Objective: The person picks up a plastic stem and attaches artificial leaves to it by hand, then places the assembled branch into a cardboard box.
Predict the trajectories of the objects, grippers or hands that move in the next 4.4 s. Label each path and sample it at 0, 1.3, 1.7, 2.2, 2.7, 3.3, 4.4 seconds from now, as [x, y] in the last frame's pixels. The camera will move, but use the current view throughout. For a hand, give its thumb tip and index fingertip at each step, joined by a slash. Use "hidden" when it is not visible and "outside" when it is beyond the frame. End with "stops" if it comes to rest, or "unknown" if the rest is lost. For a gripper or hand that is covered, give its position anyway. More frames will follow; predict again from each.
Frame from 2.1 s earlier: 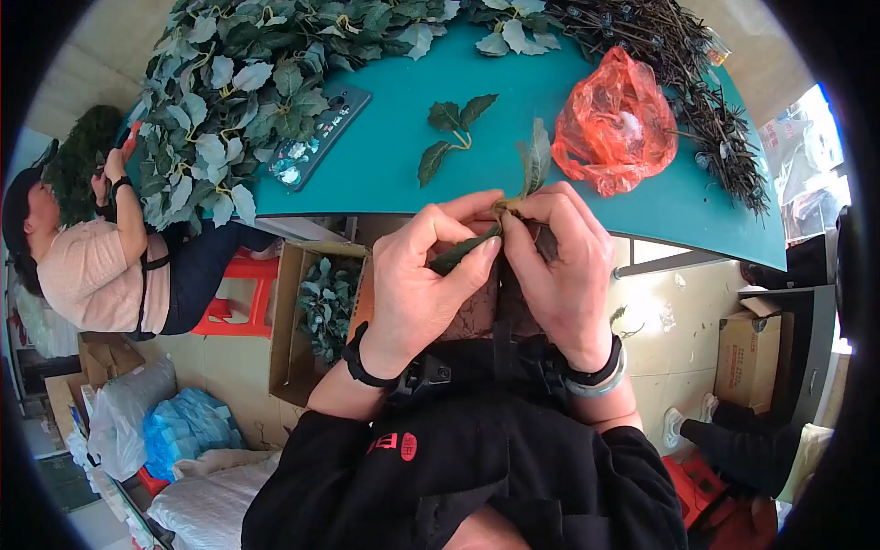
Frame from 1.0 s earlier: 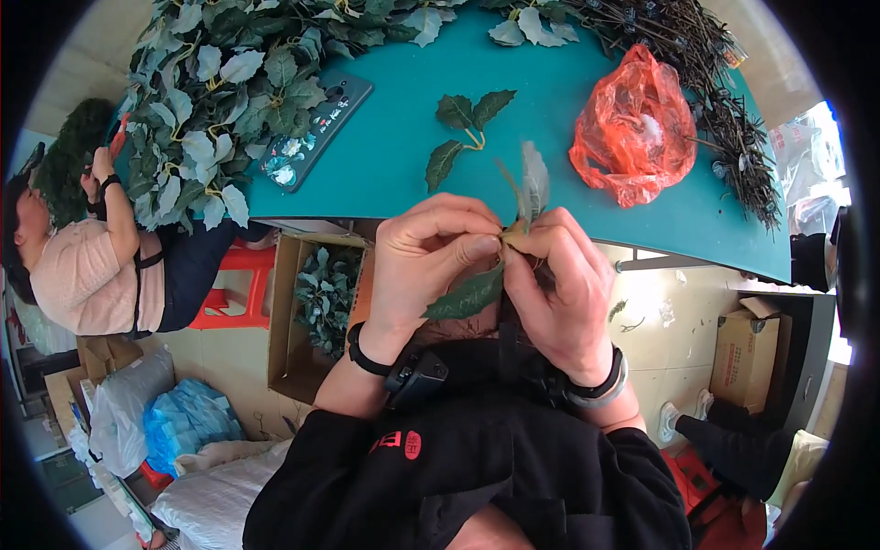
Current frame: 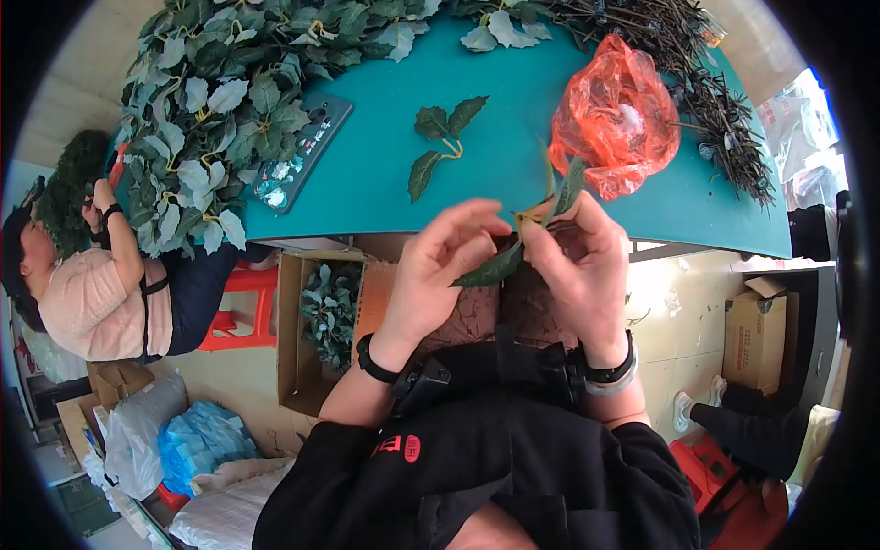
green artificial leaf sprig: [529, 220] [488, 181] [421, 239] [356, 300] [400, 305] [376, 309] hidden
brown plastic stem with tag: [547, 220] [476, 231] [417, 274] [369, 327] [411, 328] [394, 332] hidden
left hand: [494, 241]/[497, 219] [455, 263]/[470, 254] [403, 298]/[411, 287] [367, 345]/[372, 335] [401, 347]/[399, 337] [383, 353]/[388, 339] [289, 257]/[282, 239]
right hand: [525, 228]/[539, 229] [544, 226]/[553, 225] [528, 232]/[531, 218] [453, 272]/[445, 265] [410, 283]/[437, 288] [370, 284]/[376, 283] [518, 259]/[512, 261]

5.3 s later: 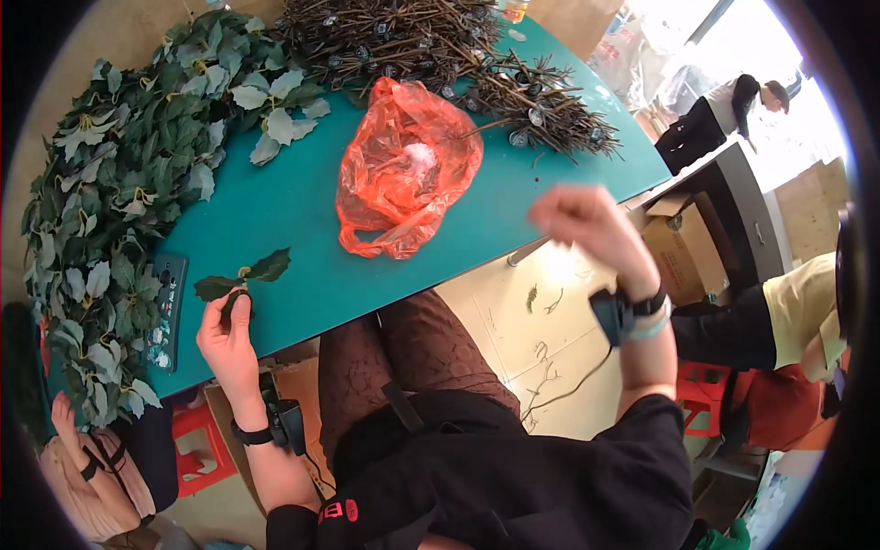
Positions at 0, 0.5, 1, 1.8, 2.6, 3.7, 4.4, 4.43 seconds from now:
green artificial leaf sprig: [242, 280] [242, 271] [256, 256] [252, 241] stops
brown plastic stem with tag: hidden [535, 106] [607, 81] [333, 329] [368, 336] [514, 156] [470, 161] [471, 161]
left hand: [241, 295]/[239, 292] [238, 304]/[241, 303] [243, 295]/[233, 278] [334, 341]/[341, 324] [367, 347]/[358, 335] [225, 243]/[217, 223] [275, 268]/[264, 261] [276, 269]/[266, 261]
right hand: [539, 224]/[531, 219] [538, 100]/[541, 95] [605, 78]/[601, 79] [390, 325]/[379, 318] [367, 325]/[356, 291] [513, 155]/[516, 153] [441, 148]/[456, 140] [443, 148]/[457, 141]

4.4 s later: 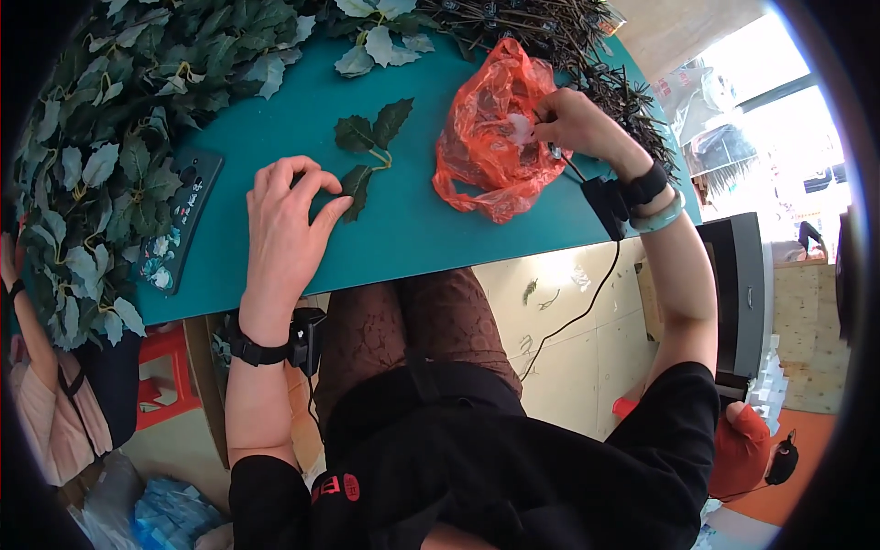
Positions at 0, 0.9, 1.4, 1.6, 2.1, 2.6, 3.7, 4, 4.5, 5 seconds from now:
green artificial leaf sprig: [370, 151] [396, 159] [407, 290] [408, 299] [397, 304] [390, 319] [393, 297] [400, 307] [423, 277] [327, 233]
brown plastic stem with tag: [558, 148] [535, 295] [470, 310] [458, 312] [435, 307] [426, 311] [418, 297] [415, 299] [444, 281] [333, 289]
left hand: [341, 194]/[328, 183] [378, 195]/[356, 196] [406, 329]/[390, 341] [405, 340]/[391, 348] [393, 342]/[381, 348] [350, 325]/[361, 317] [371, 295]/[374, 285] [373, 300]/[379, 292] [385, 315]/[389, 294] [333, 330]/[344, 315]
right hand: [537, 127]/[551, 125] [540, 269]/[548, 268] [455, 312]/[461, 310] [445, 311]/[453, 307] [420, 309]/[429, 305] [408, 315]/[417, 311] [399, 302]/[406, 297] [399, 309]/[404, 302] [420, 274]/[423, 271] [489, 260]/[499, 192]

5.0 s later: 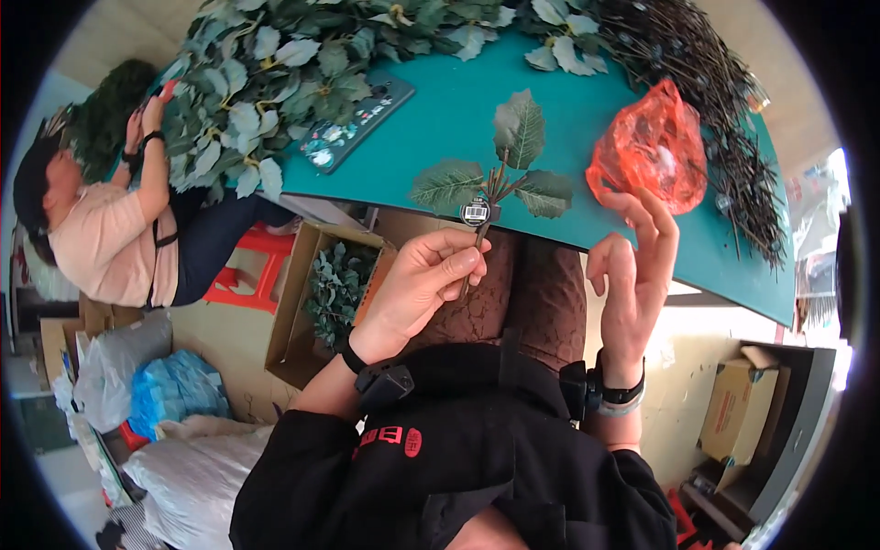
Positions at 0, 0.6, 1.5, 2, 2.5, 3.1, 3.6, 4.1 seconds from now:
green artificial leaf sprig: hidden hidden [586, 33] [570, 5] [488, 157] [611, 311] [569, 324] [555, 326]
brown plastic stem with tag: [729, 217] [729, 217] [729, 217] [729, 217] [739, 215] [642, 230] [610, 268] [607, 278]
left hand: [468, 252]/[481, 247] [284, 316]/[276, 306] [568, 32]/[582, 30] outside [485, 145]/[486, 129] [613, 290]/[618, 287] [568, 313]/[592, 304] [550, 319]/[586, 313]
right hand: [622, 235]/[643, 187] [584, 231]/[604, 189] [608, 296]/[633, 258] [735, 289]/[747, 272] [741, 252]/[746, 248] [623, 297]/[607, 300] [633, 261]/[635, 233] [619, 279]/[617, 251]

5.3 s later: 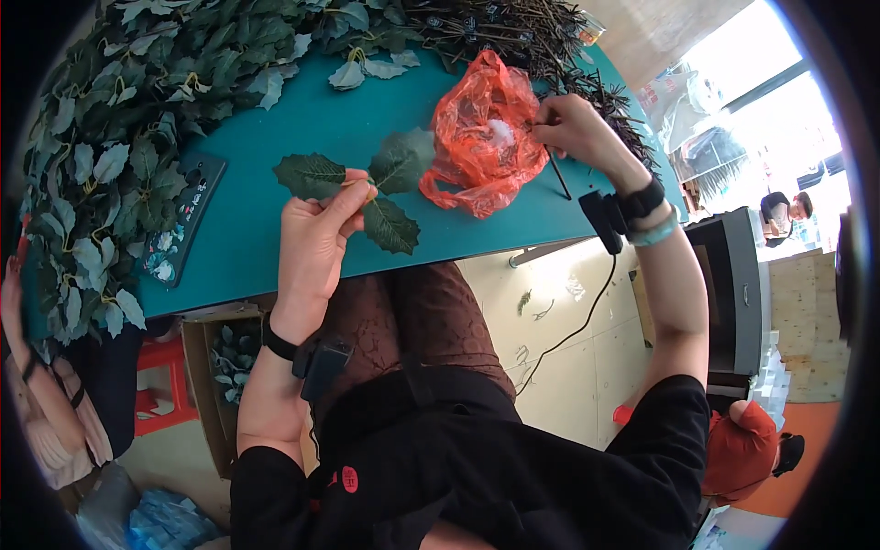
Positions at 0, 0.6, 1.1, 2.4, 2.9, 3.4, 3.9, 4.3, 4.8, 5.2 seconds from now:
green artificial leaf sprig: [369, 186] [382, 185] [379, 181] [415, 253] [412, 255] [408, 258] [405, 260] [405, 263] [409, 268] [433, 246]
brown plastic stem with tag: [550, 151] [534, 149] [535, 203] [441, 268] [440, 273] [432, 276] [430, 278] [429, 281] [441, 281] [456, 268]
left hand: [355, 182]/[357, 171] [367, 188]/[372, 179] [364, 185]/[362, 170] [395, 261]/[391, 245] [389, 262]/[393, 249] [388, 268]/[390, 253] [389, 271]/[392, 255] [391, 273]/[397, 258] [397, 281]/[400, 264] [416, 291]/[411, 266]
right hand: [538, 130]/[546, 130] [522, 133]/[532, 130] [540, 186]/[544, 187] [416, 264]/[428, 263] [418, 265]/[428, 265] [413, 272]/[422, 271] [411, 274]/[419, 274] [409, 278]/[418, 275] [420, 276]/[423, 277] [436, 258]/[439, 249]

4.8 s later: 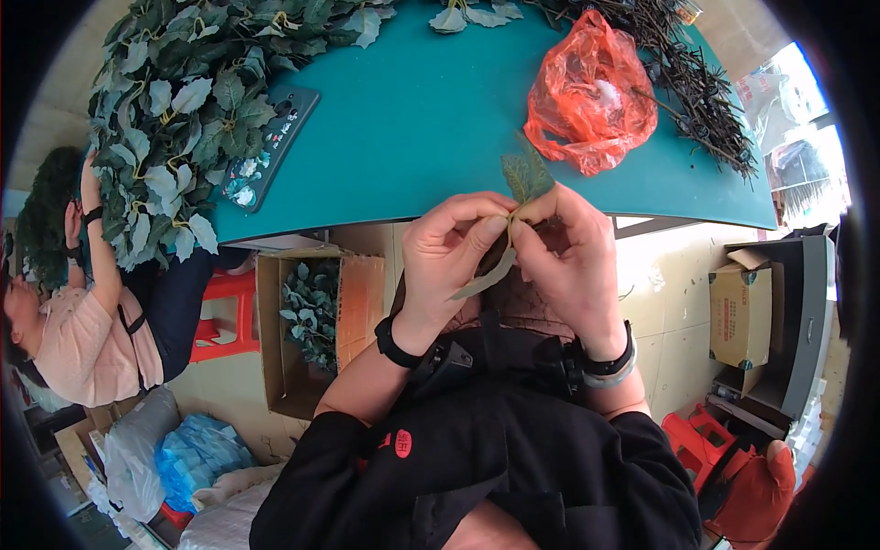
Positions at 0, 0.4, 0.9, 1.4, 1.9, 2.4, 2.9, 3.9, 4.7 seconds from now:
green artificial leaf sprig: [513, 213] [538, 196] [502, 168] [522, 182] [340, 243] hidden hidden hidden hidden
brown plastic stem with tag: [545, 231] [562, 220] [497, 211] [513, 223] [341, 275] hidden hidden hidden hidden
green artificial leaf sprig: [470, 15] [470, 15] [470, 15] [470, 15] [470, 15] [470, 15] [482, 10] [401, 45] [396, 50]
brown plastic stem with tag: hidden hidden hidden hidden hidden hidden hidden [683, 117] [752, 130]
left hand: [499, 225]/[503, 208] [514, 242]/[512, 215] [497, 244]/[508, 231] [505, 259]/[517, 252] [352, 301]/[364, 295] [258, 341]/[245, 333] [445, 19]/[466, 8] [360, 30]/[363, 27] [384, 60]/[397, 43]
right hand: [523, 224]/[526, 225] [541, 207]/[545, 199] [554, 199]/[566, 165] [579, 192]/[583, 185] [565, 192]/[559, 175] [542, 202]/[538, 186] [596, 235]/[597, 218] [686, 127]/[688, 119] [743, 137]/[741, 127]

